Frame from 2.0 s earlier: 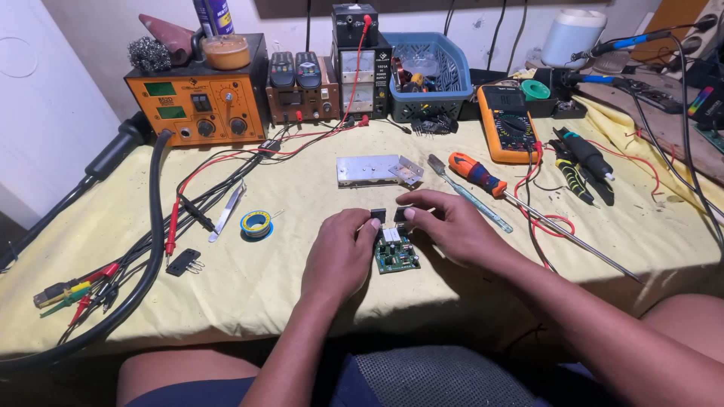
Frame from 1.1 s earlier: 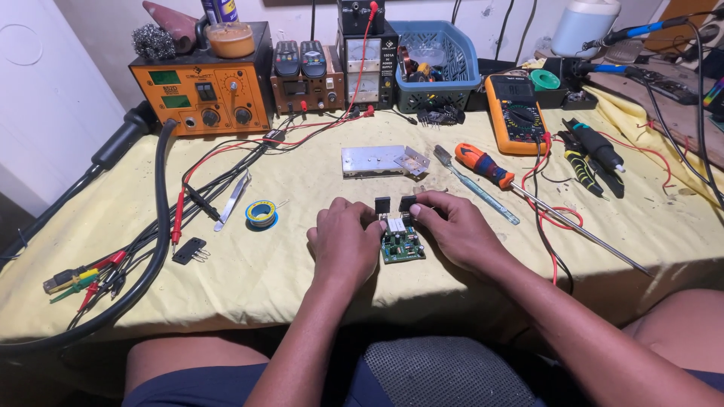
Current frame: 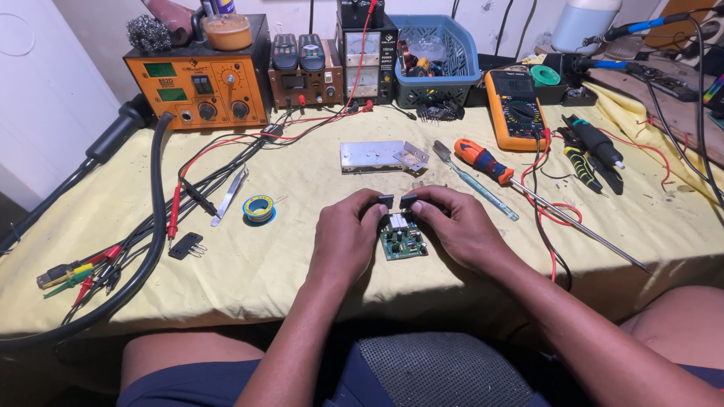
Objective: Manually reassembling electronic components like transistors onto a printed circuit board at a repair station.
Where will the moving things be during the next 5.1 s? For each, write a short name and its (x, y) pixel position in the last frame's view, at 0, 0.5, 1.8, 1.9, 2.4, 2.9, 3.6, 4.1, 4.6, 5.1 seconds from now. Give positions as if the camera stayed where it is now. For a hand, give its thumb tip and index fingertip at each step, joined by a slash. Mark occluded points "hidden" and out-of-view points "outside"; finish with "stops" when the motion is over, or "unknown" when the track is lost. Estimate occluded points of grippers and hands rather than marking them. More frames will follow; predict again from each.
black three-legged power transistor: (386, 201) (378, 192) (369, 191) stops
black three-legged power transistor: (407, 202) (409, 202) (418, 193) stops
left hand: (377, 205)/(386, 199) (371, 198)/(380, 193) (365, 201)/(374, 195) (365, 202)/(374, 195) (364, 205)/(370, 190) stops
right hand: (417, 201)/(402, 191) (416, 202)/(401, 194) (420, 198)/(409, 194) (422, 196)/(412, 191) (419, 204)/(413, 186) stops

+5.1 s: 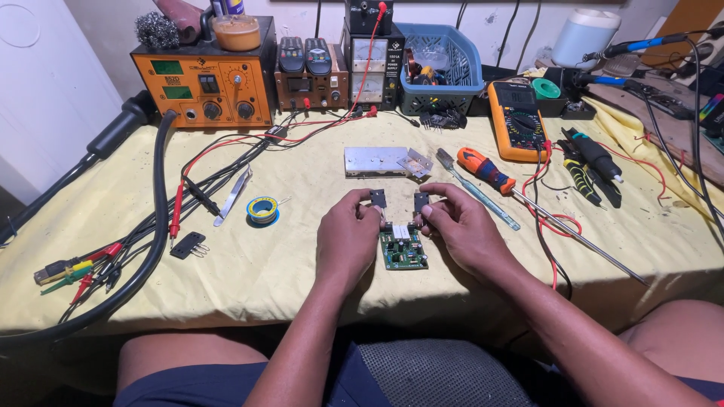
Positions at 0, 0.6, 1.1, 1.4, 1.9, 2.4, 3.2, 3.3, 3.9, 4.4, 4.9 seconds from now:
black three-legged power transistor: (378, 198) (378, 198) (374, 195) (372, 193) (366, 189) (368, 188) (370, 191) (369, 191) (370, 191) (373, 188) (372, 196)
black three-legged power transistor: (421, 201) (420, 201) (421, 201) (426, 196) (426, 194) (425, 193) (424, 193) (424, 193) (422, 194) (424, 193) (438, 203)
right hand: (425, 212)/(416, 188) (426, 210)/(416, 188) (427, 209)/(419, 186) (427, 207)/(426, 186) (428, 205)/(427, 187) (426, 205)/(426, 187) (427, 203)/(426, 185) (428, 203)/(427, 185) (427, 201)/(425, 182) (428, 200)/(426, 182) (443, 207)/(439, 198)

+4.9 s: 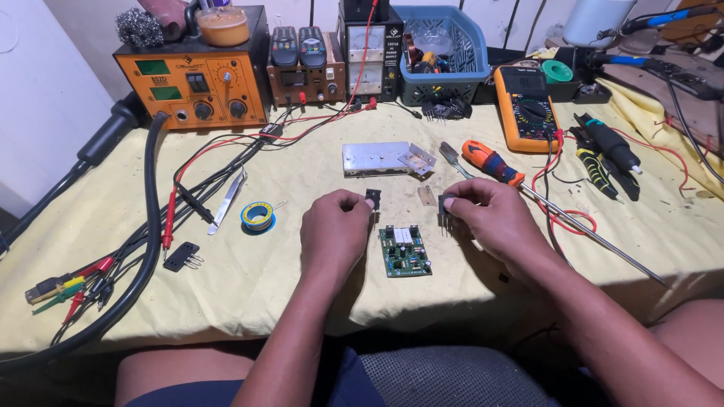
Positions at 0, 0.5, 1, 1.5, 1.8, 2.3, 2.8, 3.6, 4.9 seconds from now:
black three-legged power transistor: (372, 199) (369, 216) stops
black three-legged power transistor: (442, 205) (448, 218) stops
spare black power transistor: hidden hidden (428, 113) (423, 114) (420, 117) (442, 98) (473, 160) (478, 177) (475, 182)
left hand: (363, 205)/(370, 207) (353, 221)/(355, 216) (348, 221)/(353, 212) (347, 219)/(355, 211) (350, 217)/(360, 213) (348, 214)/(359, 208) (353, 211)/(363, 204) (357, 214)/(362, 206) (358, 215)/(364, 206)
right hand: (447, 208)/(443, 198) (454, 210)/(449, 203) (439, 110)/(436, 109) (429, 118)/(427, 106) (426, 122)/(424, 112) (448, 112)/(450, 97) (476, 183)/(485, 164) (484, 200)/(490, 180) (481, 205)/(487, 187)

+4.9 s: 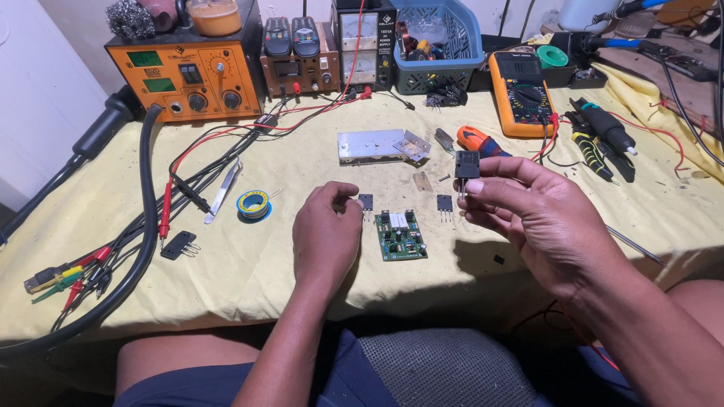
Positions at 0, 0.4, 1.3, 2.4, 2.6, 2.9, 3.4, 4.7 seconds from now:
spare black power transistor: (467, 165) (437, 166) (415, 197) (412, 200) (411, 200) (407, 202) (436, 196) (407, 123)
left hand: (352, 203)/(358, 195) (393, 179)/(395, 166) (412, 208)/(411, 177) (411, 213)/(408, 181) (409, 212)/(410, 181) (404, 210)/(409, 180) (403, 192)/(407, 176) (359, 199)/(361, 182)
right hand: (473, 188)/(479, 170) (452, 190)/(447, 167) (422, 216)/(427, 191) (418, 219)/(426, 194) (418, 219)/(427, 197) (418, 226)/(421, 202) (441, 215)/(443, 187) (444, 173)/(436, 162)

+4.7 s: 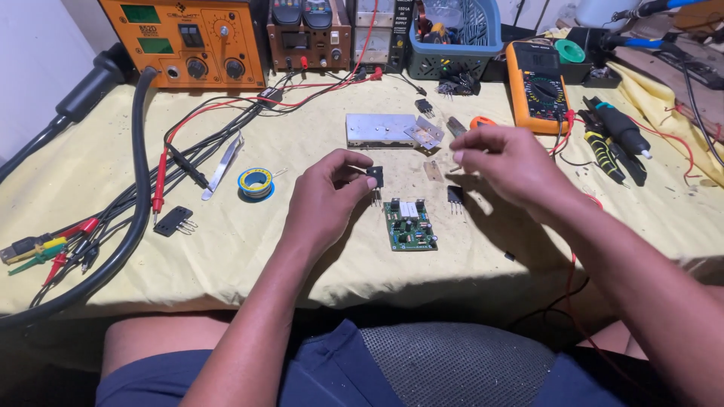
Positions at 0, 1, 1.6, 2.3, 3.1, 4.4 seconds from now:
black three-legged power transistor: (374, 176) (391, 178) (393, 177) stops
black three-legged power transistor: (455, 194) (462, 184) (428, 179) (422, 183) stops
left hand: (370, 182)/(372, 164) (384, 183)/(390, 166) (386, 186)/(392, 164) (388, 190)/(396, 164) (387, 191)/(400, 169) (385, 189)/(398, 171)
right hand: (459, 161)/(451, 148) (458, 202)/(461, 176) (427, 187)/(427, 164) (426, 189)/(420, 165) (430, 190)/(418, 168) (435, 190)/(421, 167)

